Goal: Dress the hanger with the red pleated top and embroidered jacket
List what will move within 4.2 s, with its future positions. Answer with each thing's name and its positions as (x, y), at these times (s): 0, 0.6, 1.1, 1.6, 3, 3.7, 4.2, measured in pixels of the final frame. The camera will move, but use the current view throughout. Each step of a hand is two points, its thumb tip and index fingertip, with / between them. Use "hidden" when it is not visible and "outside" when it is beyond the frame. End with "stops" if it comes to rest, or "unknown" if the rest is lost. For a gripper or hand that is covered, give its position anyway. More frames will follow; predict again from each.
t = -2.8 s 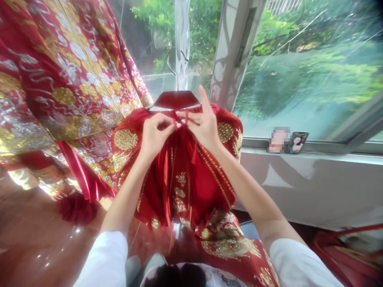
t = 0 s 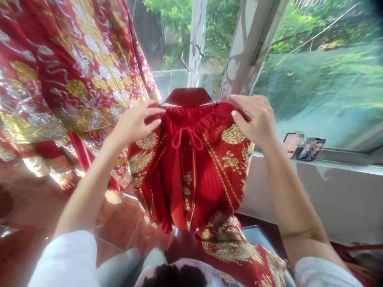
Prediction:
red pleated top with drawstring: (189, 166) (188, 156) (186, 167) (186, 168) (186, 168) (187, 170) (186, 167)
left hand: (163, 122)/(167, 115) (166, 89)/(168, 93) (159, 118)/(153, 106) (147, 148)/(143, 155) (147, 111)/(144, 114) (161, 104)/(150, 113) (155, 101)/(152, 111)
right hand: (228, 113)/(222, 105) (216, 91)/(209, 82) (231, 116)/(232, 105) (227, 140)/(231, 150) (253, 110)/(243, 119) (215, 103)/(227, 111) (220, 99)/(219, 99)

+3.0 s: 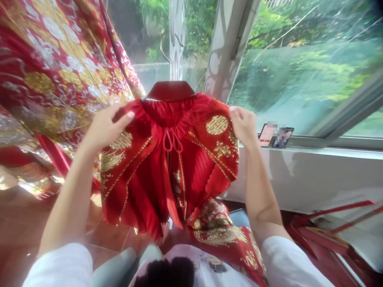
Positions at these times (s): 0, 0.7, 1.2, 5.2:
red jacket with gold embroidery: (226, 238) (226, 238) (226, 238) (88, 116)
left hand: (129, 109)/(126, 113) (144, 101)/(132, 111) (137, 99)/(135, 109) (113, 135)/(112, 131)
right hand: (233, 106)/(225, 115) (198, 99)/(210, 107) (202, 95)/(202, 96) unknown

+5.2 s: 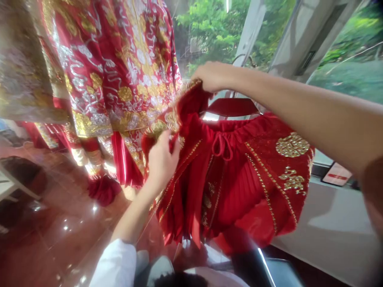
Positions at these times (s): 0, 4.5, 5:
red jacket with gold embroidery: (177, 120) (338, 106) (297, 123)
left hand: (173, 137)/(171, 133) (286, 74)/(287, 75) (280, 130)/(295, 120)

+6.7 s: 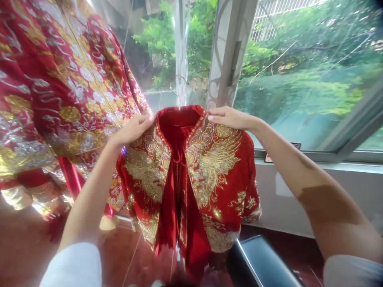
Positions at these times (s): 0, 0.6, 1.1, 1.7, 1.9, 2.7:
left hand: (152, 121)/(143, 131) (160, 162)/(138, 149) (160, 197)/(159, 203) (191, 200)/(185, 208) (177, 198)/(176, 206) (174, 210)/(177, 205)
right hand: (208, 121)/(214, 127) (208, 150)/(226, 134) (203, 190)/(199, 190) (190, 197)/(188, 199) (194, 193)/(194, 196) (185, 209)/(181, 204)

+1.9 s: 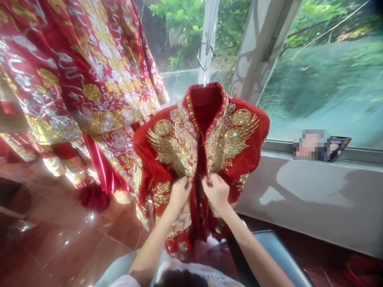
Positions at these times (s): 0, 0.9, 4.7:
red jacket with gold embroidery: (199, 155) (207, 157) (196, 148)
left hand: (189, 182)/(188, 188) (185, 192)/(188, 189) (190, 216)/(186, 212)
right hand: (208, 179)/(207, 182) (196, 193)/(192, 188) (192, 220)/(194, 224)

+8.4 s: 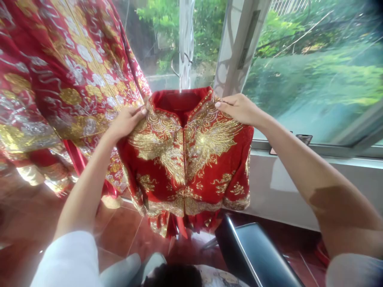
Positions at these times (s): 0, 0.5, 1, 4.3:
red pleated top with drawstring: (183, 225) (183, 225) (183, 225) (178, 158)
red jacket with gold embroidery: (184, 155) (180, 156) (180, 156) (234, 246)
left hand: (150, 110)/(139, 120) (140, 138)/(143, 132) (168, 134)/(177, 120) (171, 148)/(174, 147)

